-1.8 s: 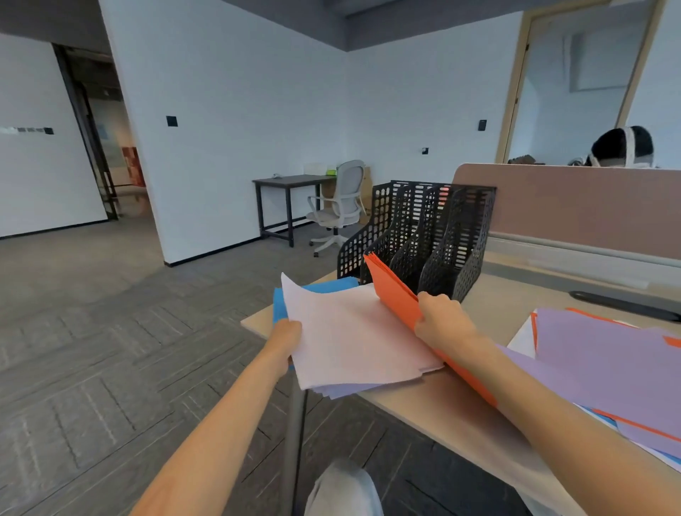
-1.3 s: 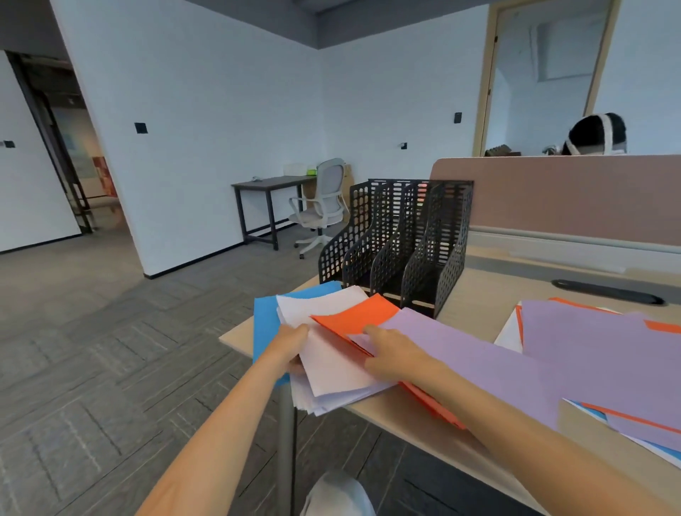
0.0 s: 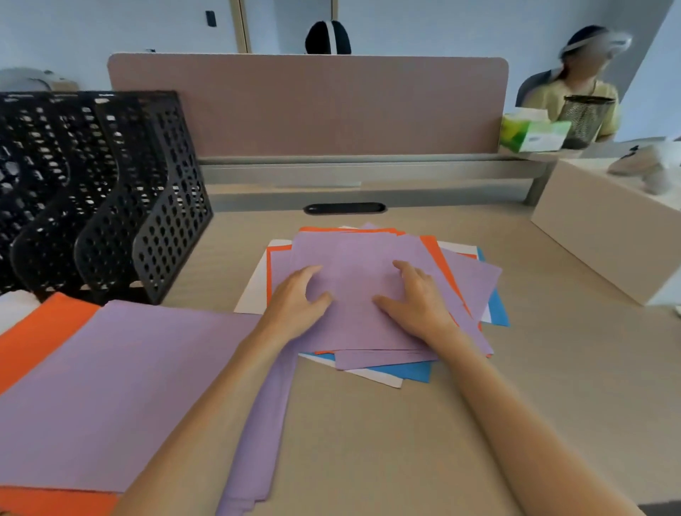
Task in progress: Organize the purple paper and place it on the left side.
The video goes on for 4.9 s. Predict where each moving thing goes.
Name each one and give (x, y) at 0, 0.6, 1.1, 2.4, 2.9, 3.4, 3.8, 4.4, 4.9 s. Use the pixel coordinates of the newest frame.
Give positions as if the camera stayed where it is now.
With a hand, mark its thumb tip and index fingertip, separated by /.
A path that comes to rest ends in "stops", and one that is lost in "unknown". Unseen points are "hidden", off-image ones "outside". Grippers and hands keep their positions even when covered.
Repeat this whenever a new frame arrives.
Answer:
purple paper sheets: (356, 287) (389, 284) (409, 276) (387, 278) (433, 165) (434, 200) (439, 220) (169, 390) (135, 443)
left hand: (329, 289)/(317, 262) (329, 296)/(310, 271) (335, 271)/(310, 253) (334, 272)/(337, 259) (352, 211)/(330, 167) (360, 224)/(350, 199) (363, 257)/(363, 250) (90, 328)/(75, 310) outside
right hand: (376, 297)/(395, 260) (428, 283)/(436, 278) (455, 279)/(453, 286) (431, 278)/(443, 294) (458, 212)/(462, 205) (474, 214)/(478, 209) (468, 271)/(463, 251) (257, 308)/(254, 287) (206, 335)/(205, 310)

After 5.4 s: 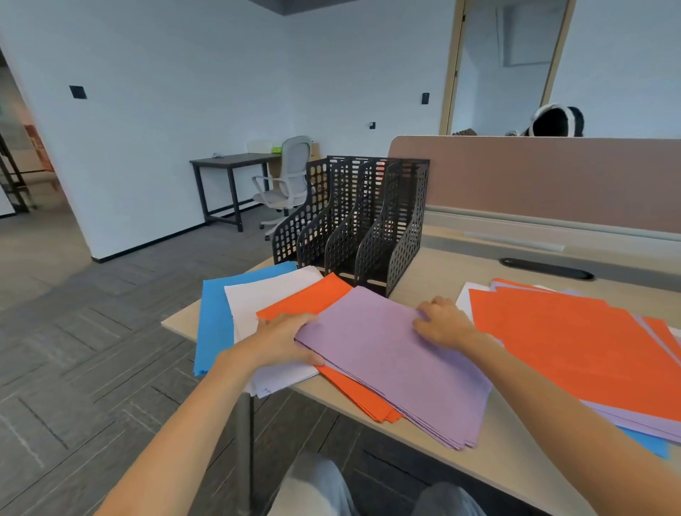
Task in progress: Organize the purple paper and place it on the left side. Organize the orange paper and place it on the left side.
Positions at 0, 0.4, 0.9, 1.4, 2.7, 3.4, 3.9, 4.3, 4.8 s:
purple paper sheets: (394, 362) (400, 342) stops
orange paper sheets: (569, 346) (569, 346) (572, 338) (615, 331) (617, 362) outside outside (651, 279) (342, 304)
left hand: (323, 355)/(318, 316) (352, 339)/(353, 307) (537, 360)/(518, 322) (559, 346)/(542, 347) (543, 329)/(509, 307) (605, 279)/(593, 275) (654, 258)/(663, 244) (569, 277)/(583, 284) (301, 296)/(309, 286)
right hand: (418, 318)/(420, 310) (439, 310)/(437, 292) (609, 361)/(615, 357) (654, 355)/(663, 366) (649, 361)/(655, 353) outside outside outside/(674, 304) (383, 366)/(375, 319)

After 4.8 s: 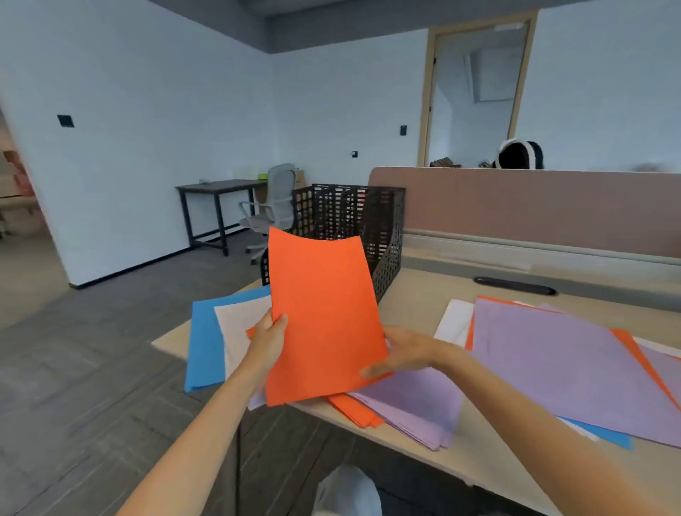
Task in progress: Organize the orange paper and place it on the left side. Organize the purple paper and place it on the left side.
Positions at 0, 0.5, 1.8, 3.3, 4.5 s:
purple paper sheets: (415, 402) (404, 356) (389, 328) (357, 359) (357, 359)
orange paper sheets: (322, 317) (274, 320) (332, 338) (275, 320) (275, 320)
purple paper sheets: (564, 362) (564, 362) (564, 362) (564, 362) (593, 356)
left hand: (285, 313)/(292, 303) (218, 325)/(228, 316) (316, 360)/(325, 355) (384, 318)/(387, 318) (521, 336)/(513, 323)
right hand: (361, 374)/(354, 332) (345, 385)/(347, 365) (380, 303)/(383, 304) (426, 320)/(421, 316) (597, 370)/(641, 361)

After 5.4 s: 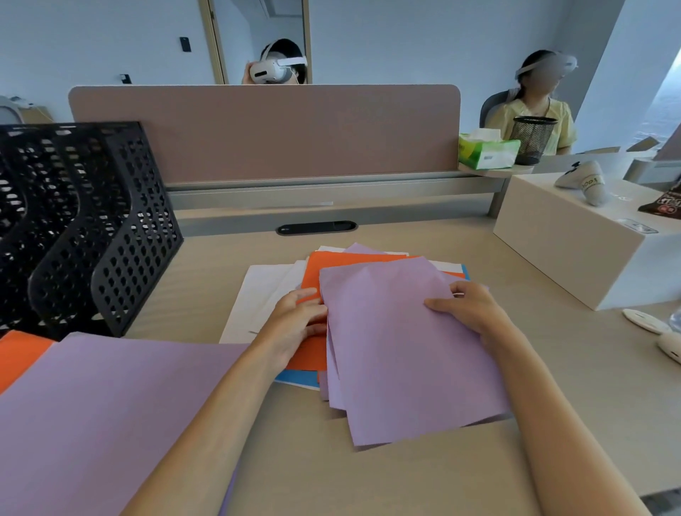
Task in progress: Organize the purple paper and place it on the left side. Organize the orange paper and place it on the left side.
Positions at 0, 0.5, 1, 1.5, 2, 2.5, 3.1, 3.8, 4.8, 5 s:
purple paper sheets: (404, 349) (408, 338) (384, 318) (343, 225) (342, 250) (112, 412) (67, 457) stops
orange paper sheets: (314, 309) (314, 309) (314, 309) (314, 309) (314, 309) (314, 309) (314, 309) (314, 309) (367, 312) (378, 313)
left hand: (330, 306)/(322, 291) (338, 301)/(329, 277) (322, 285)/(326, 272) (279, 227)/(278, 202) (286, 271)/(305, 275) outside outside (282, 326)/(277, 312) (329, 313)/(305, 292) (324, 318)/(322, 303)
right hand: (424, 302)/(434, 302) (443, 293)/(447, 305) (412, 280)/(428, 262) (397, 214)/(402, 204) (394, 272)/(387, 273) (212, 342)/(221, 346) (159, 351)/(166, 315) (375, 321)/(376, 310) (411, 308)/(427, 298) (422, 300)/(434, 283)

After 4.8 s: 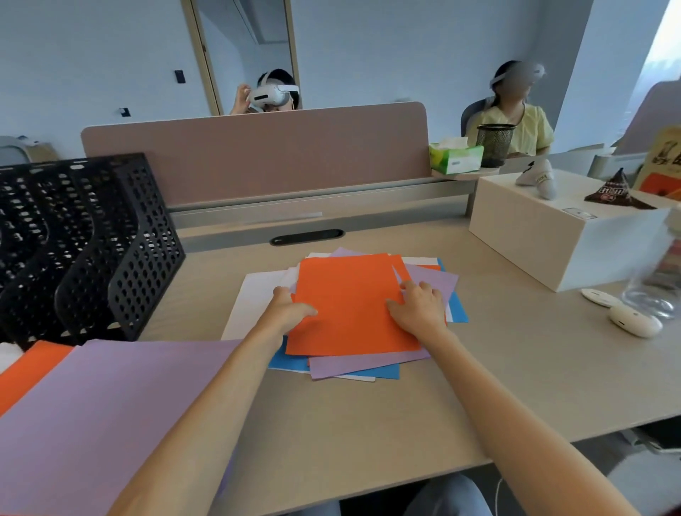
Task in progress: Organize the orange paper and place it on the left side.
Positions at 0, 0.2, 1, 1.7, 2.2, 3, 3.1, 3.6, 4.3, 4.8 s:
purple paper sheets: (106, 420) (106, 420) (106, 420) (106, 420) (106, 420) (106, 420) (106, 420) (106, 420) (144, 407) (96, 369)
orange paper sheets: (351, 305) (361, 305) (378, 296) (448, 214) (498, 200) (314, 236) (247, 259) outside outside (129, 387)
purple paper sheets: (362, 364) (362, 364) (362, 364) (362, 309) (256, 392) stops
left hand: (316, 307)/(295, 291) (312, 312)/(310, 298) (326, 301)/(316, 286) (350, 306)/(347, 293) (412, 237)/(403, 235) (244, 257)/(248, 264) (158, 283)/(166, 292) outside outside outside
right hand: (390, 299)/(405, 290) (400, 291)/(411, 276) (418, 278)/(424, 290) (509, 194)/(505, 203) (581, 194)/(589, 188) (356, 255)/(353, 248) (282, 271)/(281, 253) outside/(83, 409) (72, 436)/(73, 413) (91, 335)/(95, 327)

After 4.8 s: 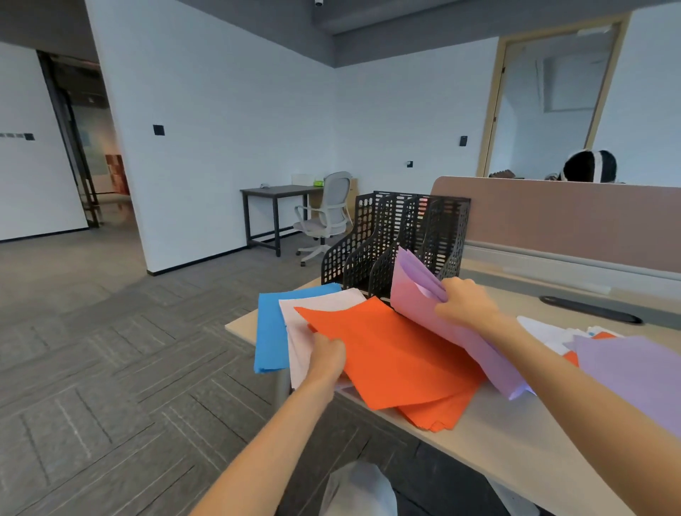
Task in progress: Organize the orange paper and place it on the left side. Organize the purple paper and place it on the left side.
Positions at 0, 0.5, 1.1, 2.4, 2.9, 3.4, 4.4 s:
purple paper sheets: (452, 325) (451, 369) (444, 355) stops
orange paper sheets: (394, 354) (356, 329) (348, 319) stops
purple paper sheets: (633, 378) (633, 378) (633, 378) outside outside outside outside
left hand: (343, 343)/(340, 332) (371, 347)/(360, 347) (439, 321)/(445, 317) (636, 390)/(633, 379) (655, 406)/(619, 383) (661, 342)/(659, 349) outside
right hand: (444, 304)/(447, 301) (401, 350)/(406, 321) (499, 324)/(492, 326) outside outside outside outside

